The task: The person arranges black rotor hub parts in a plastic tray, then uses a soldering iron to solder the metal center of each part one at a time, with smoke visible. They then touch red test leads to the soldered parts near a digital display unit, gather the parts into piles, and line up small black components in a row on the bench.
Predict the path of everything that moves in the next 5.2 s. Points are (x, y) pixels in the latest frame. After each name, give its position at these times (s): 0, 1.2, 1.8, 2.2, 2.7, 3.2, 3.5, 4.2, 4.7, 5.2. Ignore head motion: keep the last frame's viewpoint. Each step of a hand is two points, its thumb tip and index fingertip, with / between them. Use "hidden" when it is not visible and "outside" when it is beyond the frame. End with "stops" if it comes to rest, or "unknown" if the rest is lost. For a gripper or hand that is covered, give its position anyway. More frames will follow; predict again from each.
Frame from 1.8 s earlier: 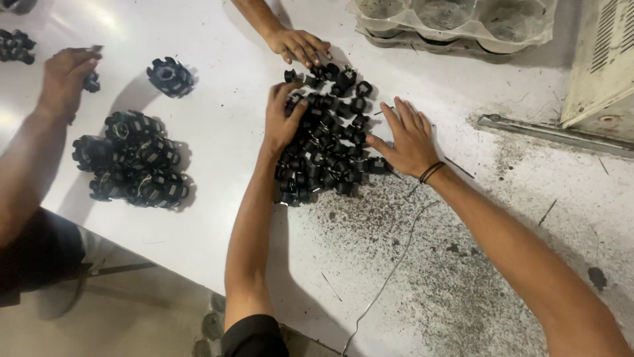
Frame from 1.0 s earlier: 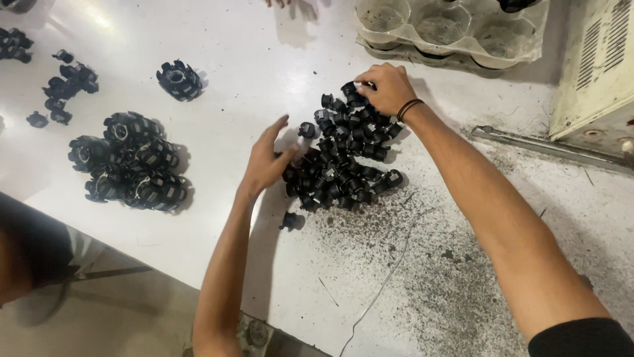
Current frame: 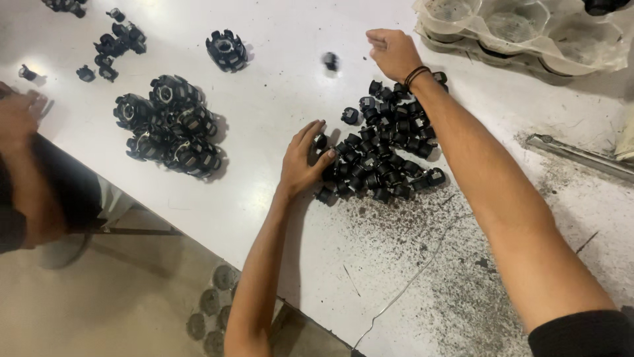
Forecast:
pile of small black components: (384, 144) (389, 149) (401, 152) (456, 194) (614, 293) outside outside outside stops
small black bobbin: (330, 62) (190, 2) stops
small black bobbin: hidden hidden (381, 81) (381, 81) (381, 81) (476, 150) hidden hidden hidden hidden
left hand: (334, 154)/(321, 121) (253, 90)/(213, 75) (395, 125)/(381, 88) (448, 161)/(444, 123) (533, 151)/(532, 119) (500, 175)/(500, 153) (618, 242)/(611, 196) (423, 309)/(415, 257) (547, 258)/(580, 253) (500, 213)/(525, 201)
right hand: (362, 55)/(362, 37) (402, 118)/(400, 88) (390, 122)/(385, 94) (454, 154)/(454, 129) (588, 284)/(599, 241) (476, 300)/(474, 276) (557, 321)/(549, 301) (525, 280)/(514, 271) (588, 319)/(581, 298) (606, 321)/(599, 299)

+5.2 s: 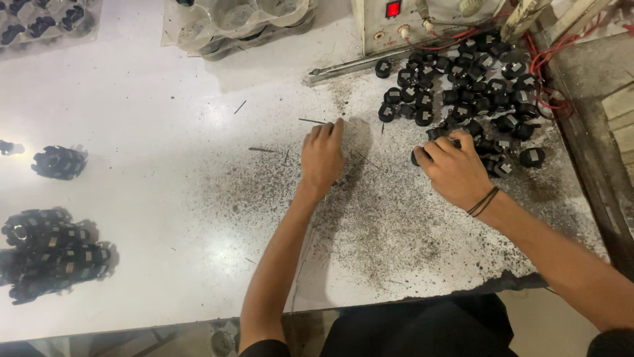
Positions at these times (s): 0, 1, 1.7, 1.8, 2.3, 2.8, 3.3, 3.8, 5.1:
thin metal wire: (309, 233) (305, 262) stops
small black bobbin: (419, 158) (370, 163) (368, 153) stops
small black bobbin: hidden (382, 192) (373, 167) (372, 167) stops
small black bobbin: hidden hidden (391, 197) (377, 183) (374, 181) stops
small black bobbin: hidden hidden hidden hidden (392, 148) (376, 193) stops
small black bobbin: hidden hidden hidden hidden hidden hidden (406, 120) (379, 207) (376, 205)
left hand: (337, 140)/(343, 121) (366, 163)/(377, 151) (372, 177)/(384, 154) (369, 175)/(382, 156) (375, 196)/(377, 158) (370, 185)/(378, 155) (374, 202)/(378, 152) (374, 203)/(381, 152) (378, 226)/(381, 219)
right hand: (432, 162)/(420, 151) (387, 195)/(394, 196) (396, 197)/(399, 192) (383, 195)/(391, 192) (405, 151)/(395, 139) (382, 203)/(388, 202) (405, 130)/(413, 118) (380, 214)/(390, 215) (402, 251)/(406, 244)

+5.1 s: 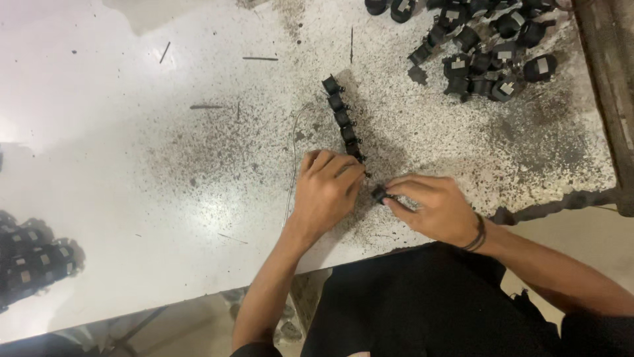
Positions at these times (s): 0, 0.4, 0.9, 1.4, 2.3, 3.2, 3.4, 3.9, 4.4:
small black bobbin: (331, 85) (331, 85) (331, 85) (331, 85) (328, 65) (330, 65) hidden hidden hidden
small black bobbin: (336, 102) (336, 102) (336, 102) (336, 102) (339, 83) (338, 83) hidden hidden hidden
small black bobbin: (342, 118) (342, 118) (342, 118) (342, 118) (345, 100) (344, 100) hidden hidden hidden
small black bobbin: (348, 134) (348, 134) (348, 134) (348, 134) (349, 117) stops
small black bobbin: (353, 150) (353, 149) (354, 151) (354, 151) (357, 132) stops
small black bobbin: (361, 168) (358, 167) (358, 166) (359, 168) (361, 149) stops
small black bobbin: (379, 194) (363, 184) (366, 184) (365, 181) (365, 166) stops
small black bobbin: hidden hidden (374, 202) (374, 200) (371, 183) stops
small black bobbin: hidden hidden hidden (415, 144) (376, 198) stops
small black bobbin: hidden hidden hidden hidden hidden outside (378, 14) (377, 90) (361, 75)
small black bobbin: hidden hidden hidden hidden hidden hidden hidden (391, 4) (393, 29)
left hand: (357, 174)/(360, 166) (357, 177)/(360, 171) (363, 195)/(364, 190) (371, 213)/(371, 202) (327, 70)/(326, 53) (328, 68)/(330, 46) (349, 69)/(348, 46) (353, 64)/(360, 44) (357, 81)/(364, 45)
right hand: (386, 196)/(390, 188) (414, 74)/(409, 62) (385, 218)/(386, 208) (415, 142)/(414, 123) (377, 30)/(379, 19) (386, 12)/(371, 6) (393, 16)/outside (383, 90)/(393, 91) (401, 40)/(398, 24)

